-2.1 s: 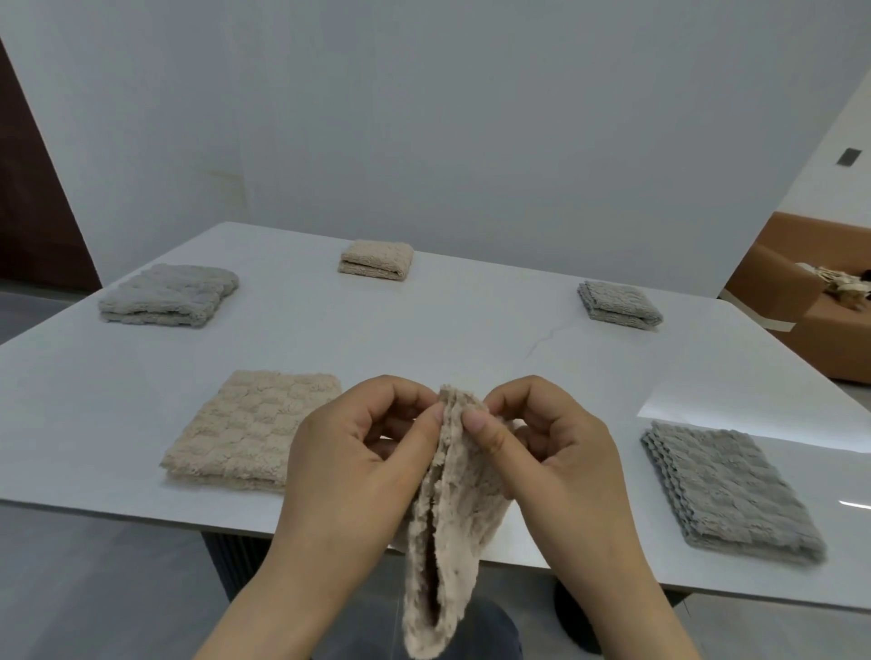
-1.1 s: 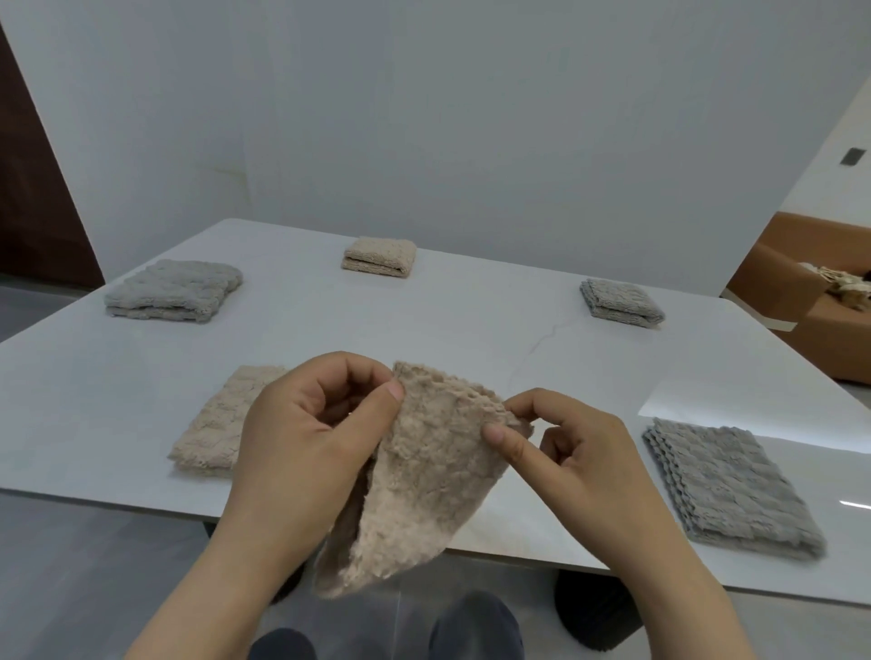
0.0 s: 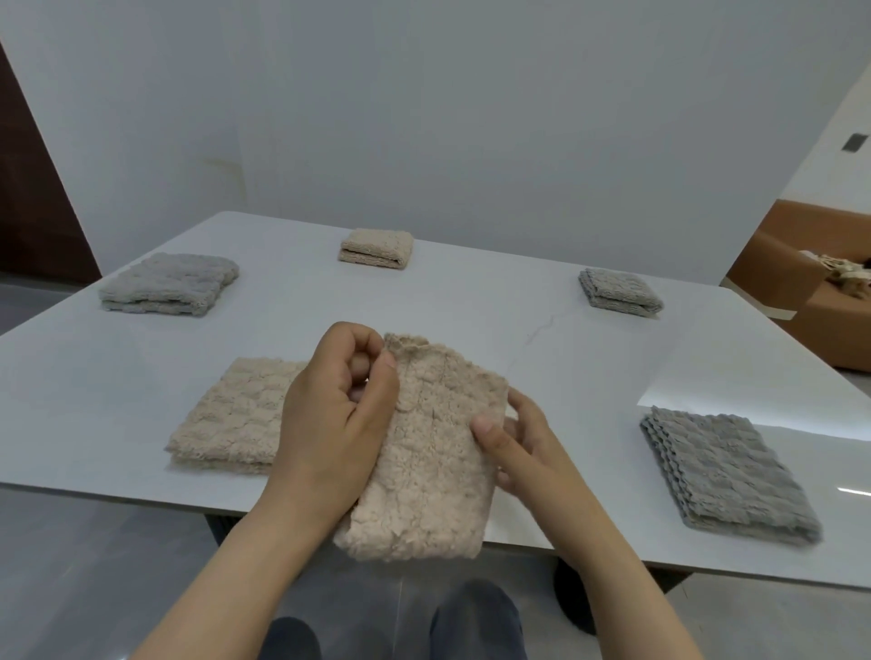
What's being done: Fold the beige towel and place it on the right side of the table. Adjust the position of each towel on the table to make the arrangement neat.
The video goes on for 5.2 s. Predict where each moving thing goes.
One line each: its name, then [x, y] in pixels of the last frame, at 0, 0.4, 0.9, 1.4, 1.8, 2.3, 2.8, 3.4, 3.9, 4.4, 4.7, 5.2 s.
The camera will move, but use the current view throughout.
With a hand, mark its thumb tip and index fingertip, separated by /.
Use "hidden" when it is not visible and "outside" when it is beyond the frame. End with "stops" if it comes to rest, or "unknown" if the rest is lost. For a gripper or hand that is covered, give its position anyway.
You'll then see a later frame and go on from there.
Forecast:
beige textured towel: [429, 452] [452, 428] [511, 424] [606, 416] [688, 374] [736, 367] [731, 367] [745, 367] stops
left hand: [390, 349]/[396, 361] [391, 347]/[380, 335] [503, 434]/[499, 365] [615, 418]/[614, 378] [707, 367]/[694, 334] [748, 364]/[734, 341] [726, 355]/[720, 336] [606, 351]/[603, 327] [429, 383]/[433, 349] [300, 325]/[311, 304] [233, 301]/[246, 290] [168, 362]/[175, 362]
right hand: [471, 414]/[480, 382] [493, 417]/[482, 403] [559, 402]/[578, 367] [657, 403]/[645, 378] [724, 357]/[719, 344] [761, 358]/[762, 345] [752, 354]/[748, 337] [667, 361]/[654, 335] [474, 405]/[461, 378] [367, 346]/[360, 332] [335, 331]/[331, 324] [311, 358]/[326, 355]

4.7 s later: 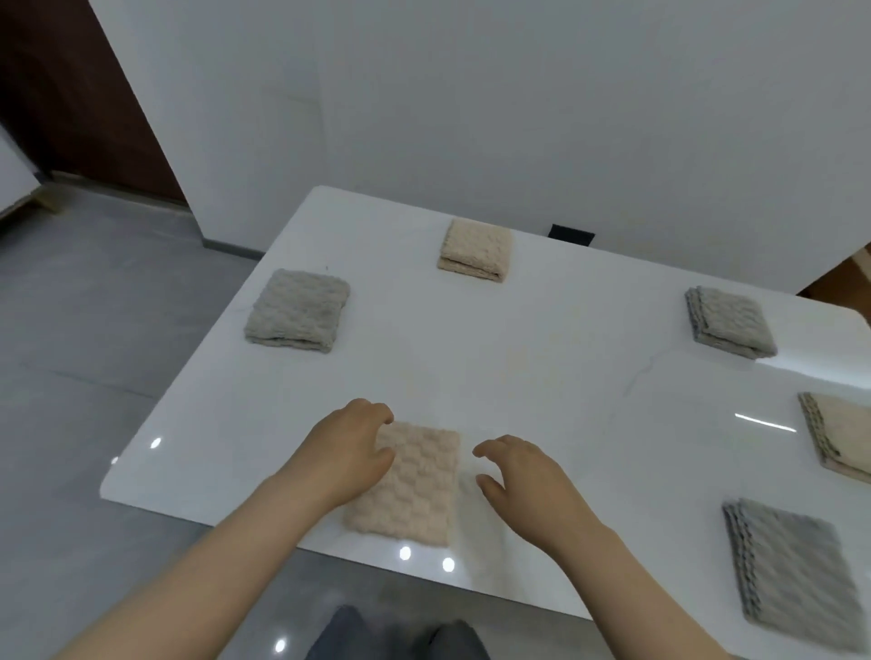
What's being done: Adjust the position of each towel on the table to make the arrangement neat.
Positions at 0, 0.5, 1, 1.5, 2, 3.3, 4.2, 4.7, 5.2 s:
beige textured towel: [408, 482] [408, 482] [408, 482] [404, 490] [410, 485] [430, 468] [439, 456] [437, 453] [429, 446]
left hand: [396, 436]/[397, 404] [350, 484]/[344, 462] [364, 472]/[351, 475] [367, 443]/[356, 454] [374, 437]/[366, 448] [393, 429]/[389, 439] [401, 422]/[397, 430] [397, 421]/[392, 414] [348, 424]/[344, 413]
right hand: [480, 464]/[469, 437] [463, 494]/[465, 469] [464, 478]/[462, 460] [442, 471]/[456, 457] [447, 463]/[458, 463] [468, 458]/[477, 454] [475, 450]/[486, 447] [480, 444]/[490, 439] [437, 425]/[434, 417]

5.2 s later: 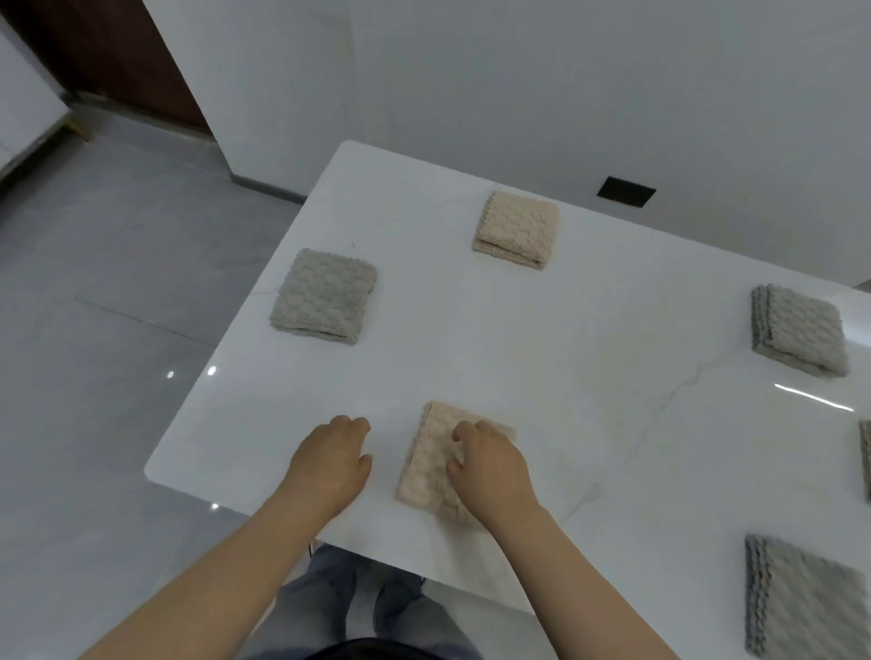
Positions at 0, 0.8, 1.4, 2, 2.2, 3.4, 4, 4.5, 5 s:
left hand: [369, 442]/[366, 425] [48, 455]/[64, 447] [23, 337]/[42, 329] [109, 230]/[132, 231] [136, 211]/[160, 213] [313, 240]/[342, 248] [309, 249]/[355, 262] [303, 255]/[349, 269] [310, 247]/[354, 259]
right hand: [457, 450]/[456, 437] [147, 466]/[163, 452] [106, 357]/[125, 351] [162, 289]/[146, 286] [160, 271]/[174, 279] [282, 311]/[298, 330] [287, 311]/[287, 315] [277, 314]/[279, 322] [284, 303]/[283, 304]

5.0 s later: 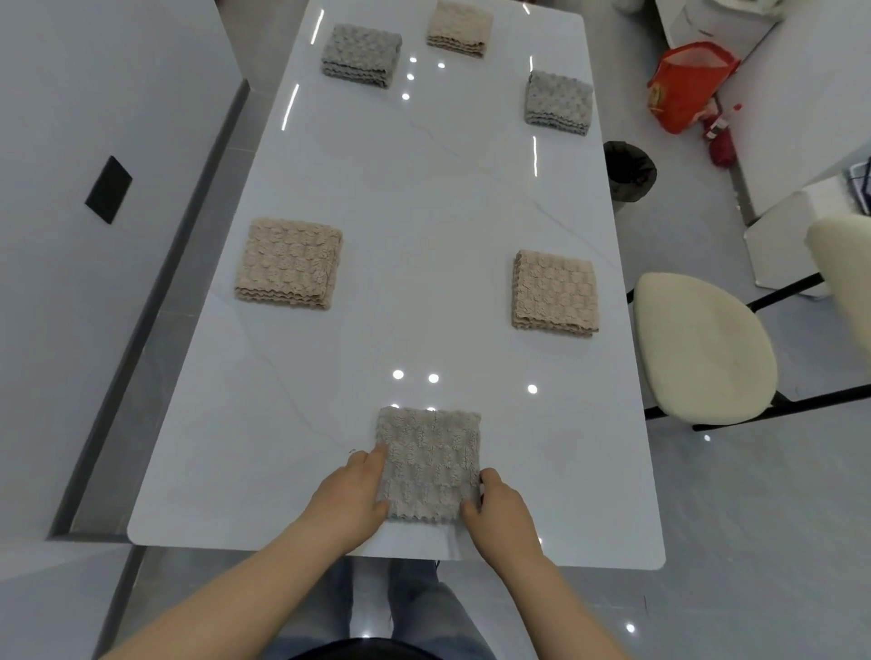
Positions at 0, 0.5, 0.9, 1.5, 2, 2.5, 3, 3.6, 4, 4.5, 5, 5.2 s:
gray textured towel: [427, 464] [432, 444] [437, 442] [440, 442] [439, 449] [436, 457] stops
left hand: [392, 490]/[389, 431] [401, 467]/[397, 413] [403, 466]/[402, 413] [405, 467]/[405, 413] [404, 477]/[404, 422] [401, 484]/[402, 431] [402, 478]/[403, 432] [386, 498]/[383, 470] [314, 534]/[308, 511] [80, 621]/[89, 585] [58, 470]/[66, 453] [67, 436]/[78, 417]
right hand: [471, 495]/[475, 494] [473, 472]/[476, 466] [477, 467]/[482, 455] [475, 464]/[481, 459] [472, 471]/[477, 464] [473, 479]/[477, 470] [485, 479]/[493, 459] [496, 492]/[485, 484] [393, 515]/[385, 500] [174, 585]/[183, 554] [155, 466]/[166, 449] [150, 440]/[163, 423]

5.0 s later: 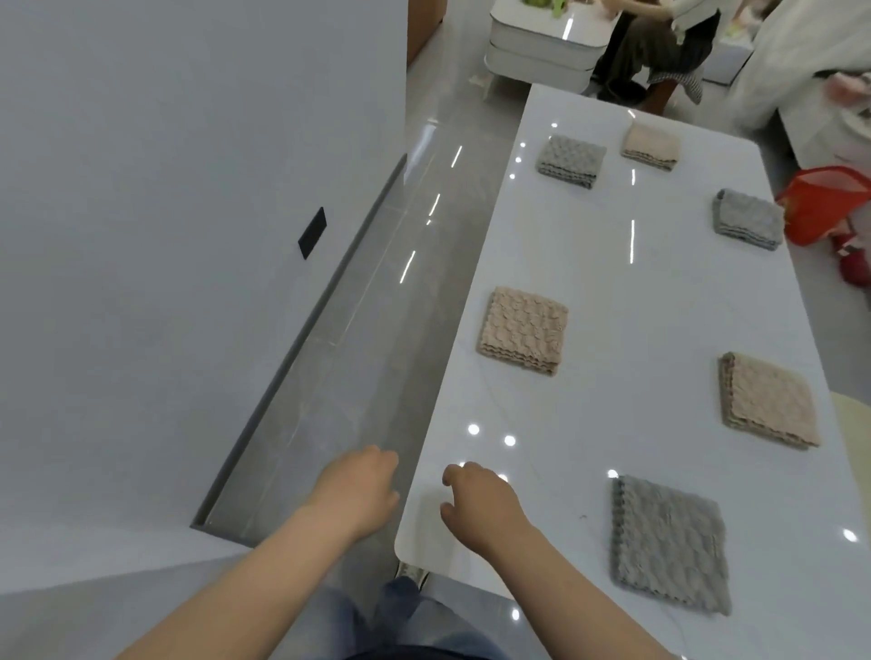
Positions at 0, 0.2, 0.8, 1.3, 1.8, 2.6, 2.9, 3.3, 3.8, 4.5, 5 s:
left hand: [392, 480]/[385, 465] [397, 452]/[391, 435] [364, 345]/[370, 339] [417, 305]/[418, 299] [481, 292]/[484, 294] [499, 260]/[505, 269] [508, 272]/[523, 284] [510, 286]/[556, 297] [511, 296]/[570, 302] [520, 296]/[577, 302] [522, 300]/[579, 306]
right hand: [456, 494]/[451, 479] [452, 469]/[449, 455] [414, 397]/[420, 396] [453, 358]/[465, 354] [507, 344]/[515, 343] [484, 315]/[498, 329] [502, 325]/[527, 340] [501, 321]/[548, 337] [514, 327]/[564, 351] [520, 325]/[573, 349] [522, 330]/[574, 353]

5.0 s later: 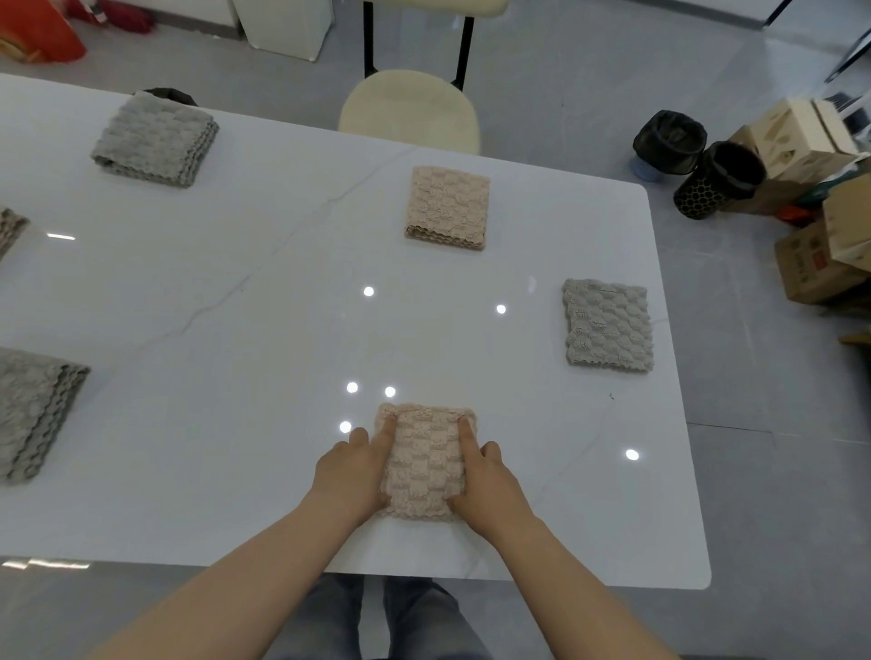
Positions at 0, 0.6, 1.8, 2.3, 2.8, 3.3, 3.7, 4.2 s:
left hand: [391, 487]/[391, 403] [390, 484]/[396, 405] [390, 480]/[392, 404] [391, 487]/[391, 428] [419, 494]/[414, 469] [323, 567]/[315, 528] outside/[64, 642] outside
right hand: [448, 484]/[466, 411] [455, 484]/[477, 415] [458, 477]/[477, 413] [481, 484]/[475, 448] [503, 496]/[494, 474] [400, 537]/[384, 517] [163, 652]/[170, 611] [10, 615]/[37, 571]

